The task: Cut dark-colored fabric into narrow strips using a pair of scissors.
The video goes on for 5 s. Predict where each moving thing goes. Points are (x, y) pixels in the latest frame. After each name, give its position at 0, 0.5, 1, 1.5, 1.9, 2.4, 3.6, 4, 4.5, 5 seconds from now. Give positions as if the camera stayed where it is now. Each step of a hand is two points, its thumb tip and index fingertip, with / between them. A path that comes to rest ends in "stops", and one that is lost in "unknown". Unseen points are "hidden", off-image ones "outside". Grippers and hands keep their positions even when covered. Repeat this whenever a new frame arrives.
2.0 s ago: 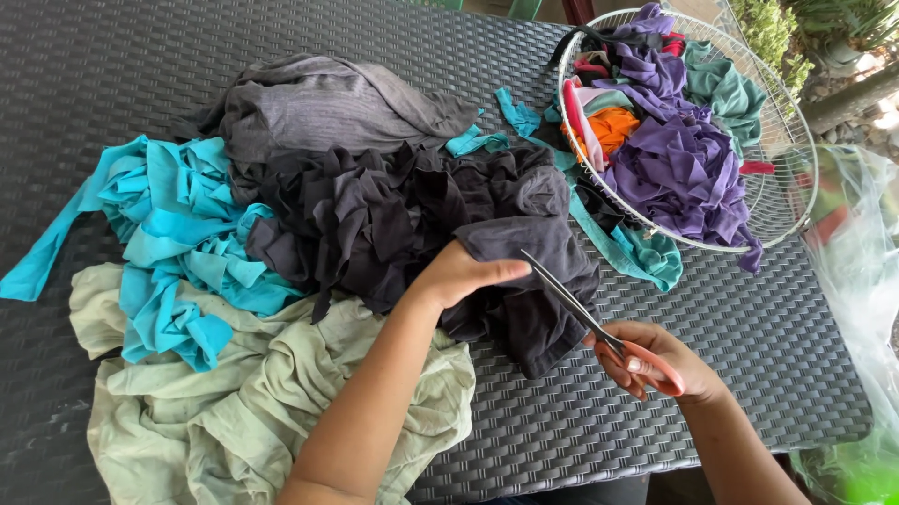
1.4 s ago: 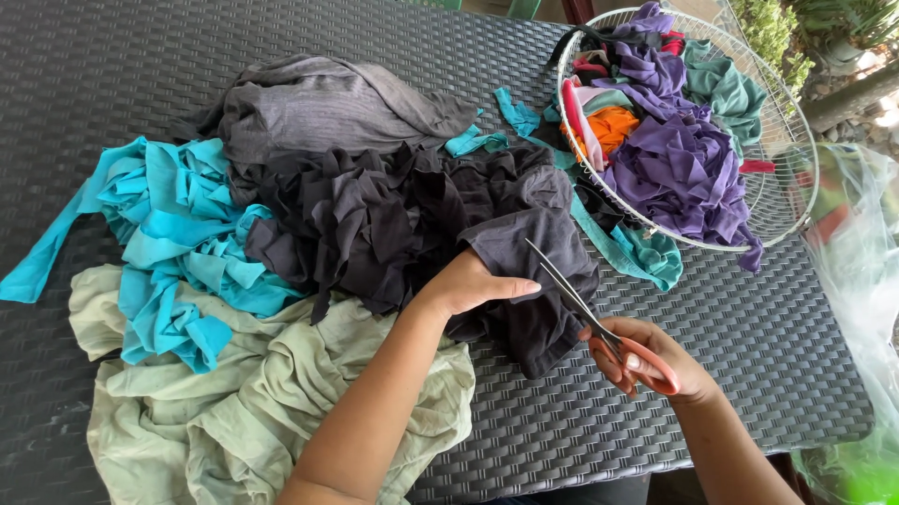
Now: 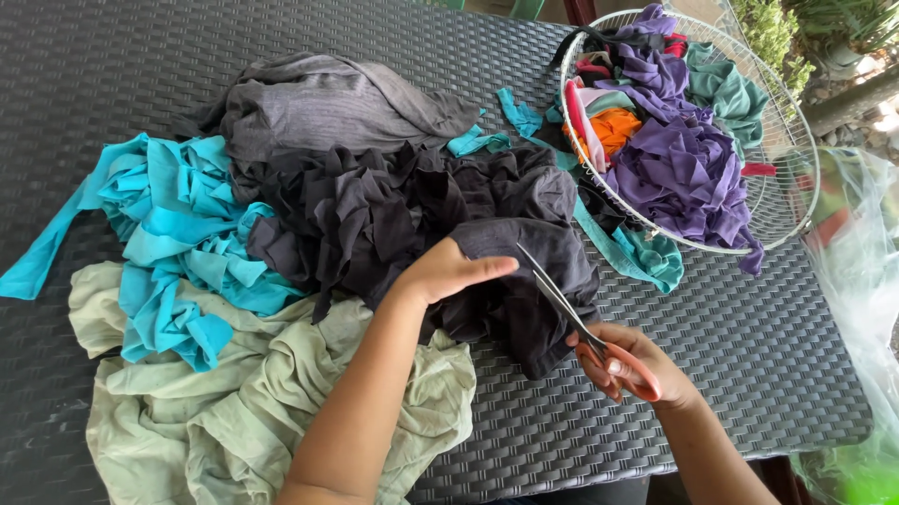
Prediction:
orange-handled scissors: (590, 338) (583, 341) (577, 338) (575, 340) (607, 343) (597, 340) (556, 331) (557, 336) stops
dark charcoal fabric piece: (534, 269) (535, 264) (538, 261) (538, 262) (537, 256) (533, 244) (537, 247) (538, 247) stops
left hand: (515, 275)/(524, 255) (522, 286)/(529, 241) (524, 305)/(533, 251) (520, 295)/(531, 247) (490, 231)/(506, 213) (486, 233)/(500, 227) (515, 299)/(522, 252) (518, 298)/(526, 241) (526, 295)/(531, 234) (522, 299)/(533, 239)
right hand: (612, 362)/(571, 344) (604, 366)/(564, 347) (600, 364)/(558, 343) (592, 366)/(559, 348) (607, 368)/(604, 337) (600, 379)/(583, 330) (572, 364)/(537, 330) (569, 367)/(536, 337) (583, 372)/(533, 336) (577, 370)/(534, 340)

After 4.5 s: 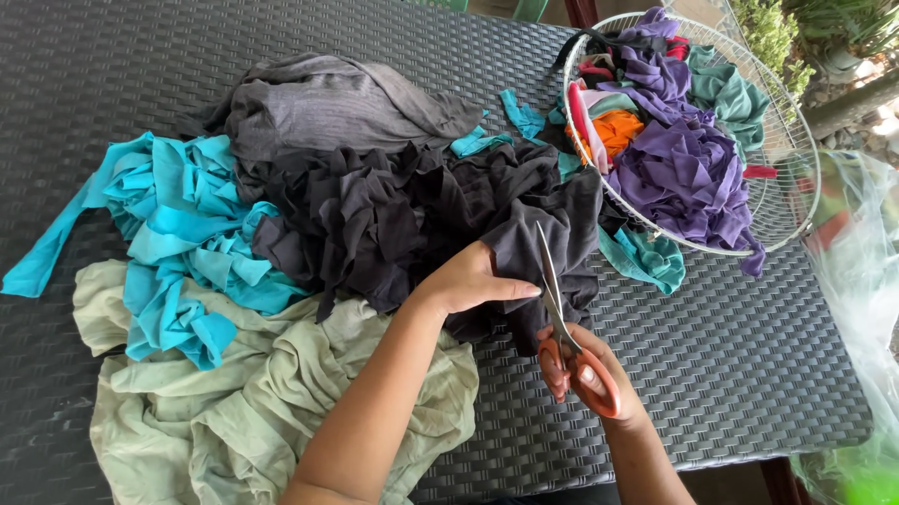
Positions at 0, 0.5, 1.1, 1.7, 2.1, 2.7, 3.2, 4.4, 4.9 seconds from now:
orange-handled scissors: (565, 337) (563, 337) (560, 355) (565, 341) (563, 333) (566, 337) (561, 350) (558, 332) (560, 333)
left hand: (532, 293)/(537, 232) (529, 297)/(539, 237) (508, 228)/(521, 220) (525, 270)/(529, 220) (533, 281)/(532, 206) (532, 284)/(526, 204) (518, 247)/(524, 222) (522, 278)/(523, 215) (521, 262)/(524, 216)
right hand: (590, 370)/(539, 334) (584, 368)/(540, 338) (575, 387)/(543, 359) (580, 376)/(545, 344) (575, 367)/(541, 331) (573, 366)/(546, 338) (566, 380)/(543, 351) (571, 366)/(537, 333) (566, 367)/(542, 335)

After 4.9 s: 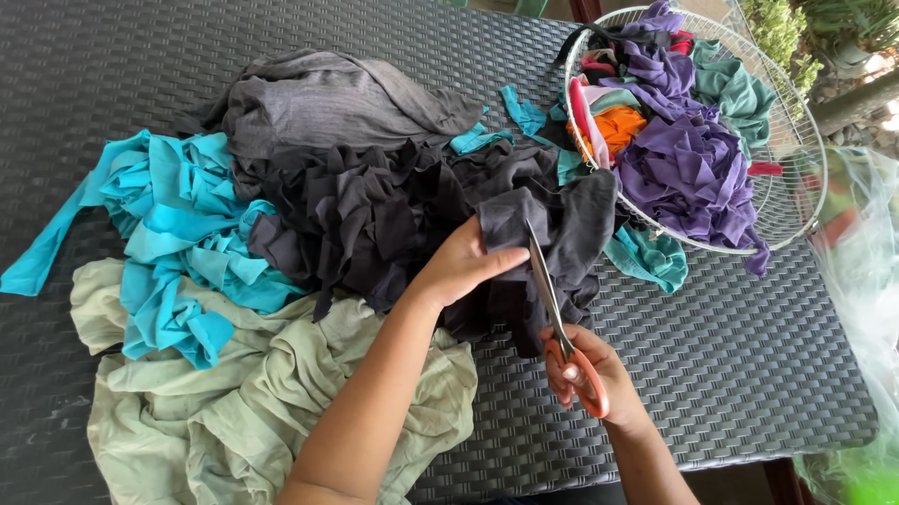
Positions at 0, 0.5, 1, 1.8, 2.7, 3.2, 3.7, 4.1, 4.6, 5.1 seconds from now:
left hand: (522, 262)/(525, 216) (517, 265)/(522, 216) (521, 279)/(524, 212) (523, 284)/(522, 207) (527, 261)/(518, 202) (532, 271)/(520, 204) (524, 259)/(518, 211) (515, 255)/(514, 221) (532, 273)/(525, 209) (535, 280)/(526, 209)
right hand: (567, 367)/(542, 336) (569, 366)/(540, 334) (571, 361)/(538, 328) (575, 360)/(543, 332) (572, 363)/(539, 333) (575, 349)/(535, 319) (561, 366)/(538, 339) (562, 377)/(537, 348) (581, 361)/(540, 326) (573, 347)/(537, 317)

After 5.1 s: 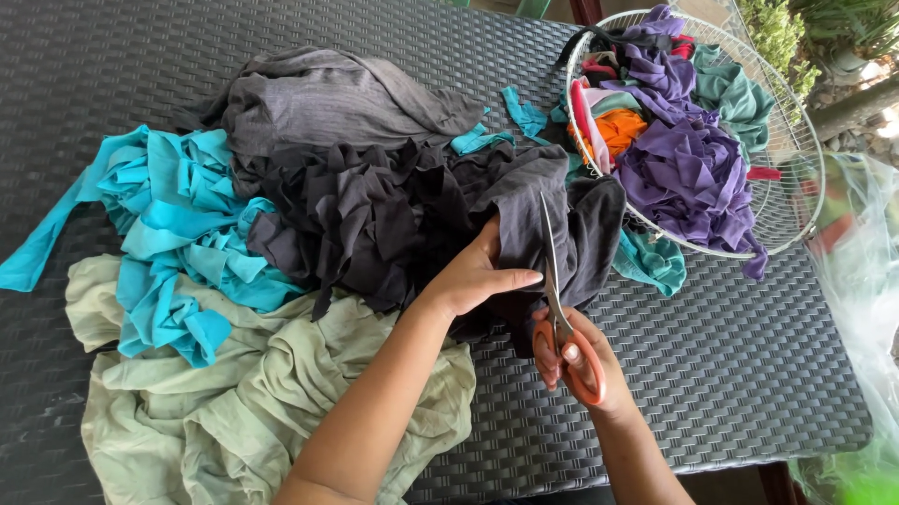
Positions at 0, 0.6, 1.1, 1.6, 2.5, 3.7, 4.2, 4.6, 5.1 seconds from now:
orange-handled scissors: (558, 316) (562, 318) (555, 328) (555, 324) (551, 326) (558, 330) (558, 337) (560, 327) (558, 328)
dark charcoal fabric piece: (551, 230) (551, 230) (545, 233) (545, 231) (543, 233) (542, 233) (537, 230) stops
left hand: (534, 279)/(525, 208) (537, 284)/(524, 210) (525, 247)/(527, 223) (529, 255)/(519, 209) (518, 244)/(511, 205) (523, 257)/(526, 221) (523, 270)/(511, 197) (535, 290)/(524, 212) (536, 287)/(525, 206)
right hand: (571, 346)/(535, 315) (579, 350)/(538, 318) (564, 358)/(537, 328) (572, 356)/(535, 325) (559, 355)/(534, 326) (567, 361)/(537, 330) (571, 368)/(536, 339) (581, 362)/(536, 326) (565, 360)/(538, 330)

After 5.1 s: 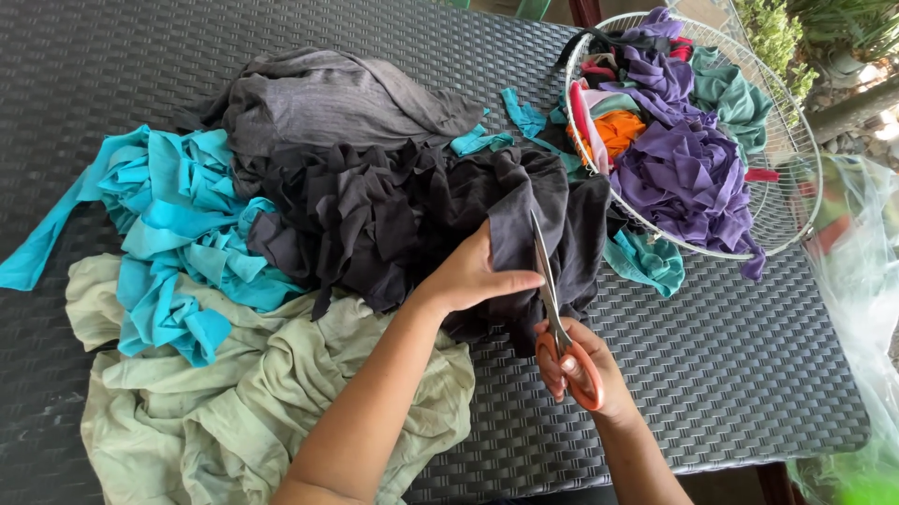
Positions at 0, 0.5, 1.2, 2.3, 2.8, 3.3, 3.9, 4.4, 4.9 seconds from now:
orange-handled scissors: (558, 328) (554, 330) (559, 323) (553, 326) (556, 324) (563, 320) (590, 311) (607, 307) (588, 306)
dark charcoal fabric piece: (531, 230) (527, 230) (526, 230) (523, 232) (520, 234) (520, 237) stops
left hand: (535, 287)/(525, 206) (524, 269)/(517, 217) (532, 271)/(524, 219) (528, 281)/(526, 227) (532, 293)/(535, 225) (521, 308)/(519, 270) (484, 316)/(522, 273) (507, 249)/(493, 243) (505, 252)/(504, 234)
right hand: (565, 360)/(537, 330) (569, 362)/(533, 330) (564, 353)/(540, 322) (558, 357)/(531, 326) (570, 356)/(533, 322) (572, 353)/(541, 323) (600, 352)/(580, 315) (618, 346)/(591, 310) (593, 346)/(576, 306)

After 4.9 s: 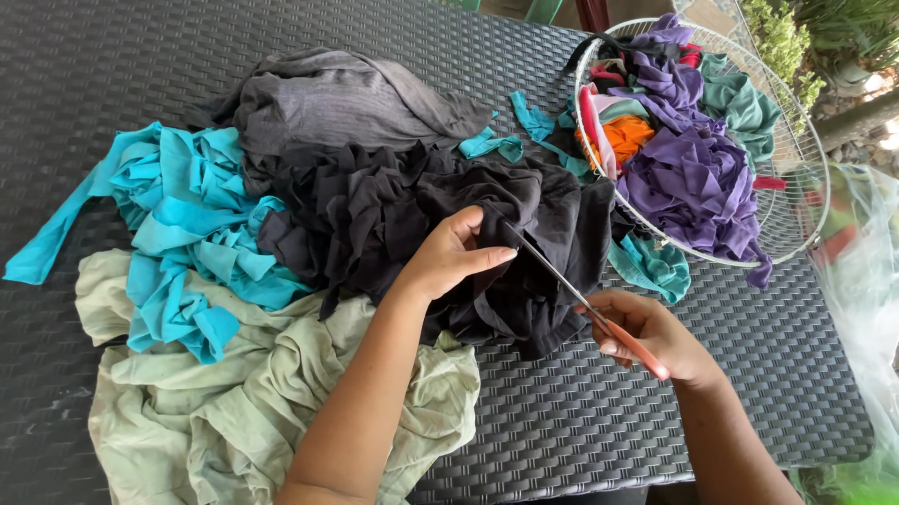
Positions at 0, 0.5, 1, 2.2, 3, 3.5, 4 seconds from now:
orange-handled scissors: (591, 310) (596, 310) (609, 312) (611, 307) (544, 268) (559, 269) (589, 261)
dark charcoal fabric piece: (523, 247) (522, 250) (522, 250) (522, 250) (509, 245) (506, 249) (500, 246)
left hand: (509, 255)/(509, 237) (511, 260)/(487, 248) (512, 284)/(485, 263) (518, 313)/(538, 276) (498, 295)/(510, 285) (476, 278)/(483, 262) (368, 193)/(359, 168)
right hand: (596, 349)/(579, 309) (603, 347)/(584, 311) (620, 349)/(598, 313) (629, 345)/(600, 316) (537, 295)/(555, 266) (542, 294)/(563, 266) (564, 281)/(576, 259)

